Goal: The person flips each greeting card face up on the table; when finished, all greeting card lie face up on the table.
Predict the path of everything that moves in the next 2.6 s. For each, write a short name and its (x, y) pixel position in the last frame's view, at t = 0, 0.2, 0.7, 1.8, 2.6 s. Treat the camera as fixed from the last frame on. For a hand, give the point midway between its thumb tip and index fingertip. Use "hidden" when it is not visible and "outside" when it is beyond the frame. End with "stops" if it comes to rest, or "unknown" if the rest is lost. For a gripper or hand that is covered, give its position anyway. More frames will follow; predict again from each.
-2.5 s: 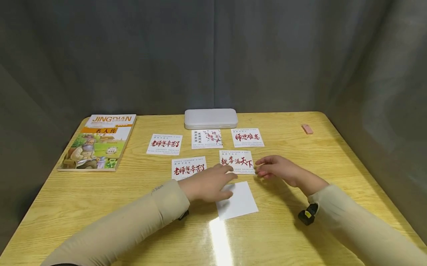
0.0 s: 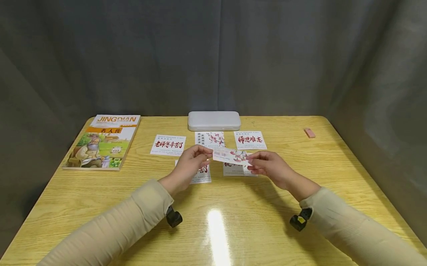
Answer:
greeting card with pink carnations: (231, 156) (230, 156) (225, 180) (232, 161) (270, 162)
left hand: (210, 153) (210, 151) (217, 158) (216, 158) (226, 170)
right hand: (247, 159) (246, 160) (238, 166) (248, 159) (280, 157)

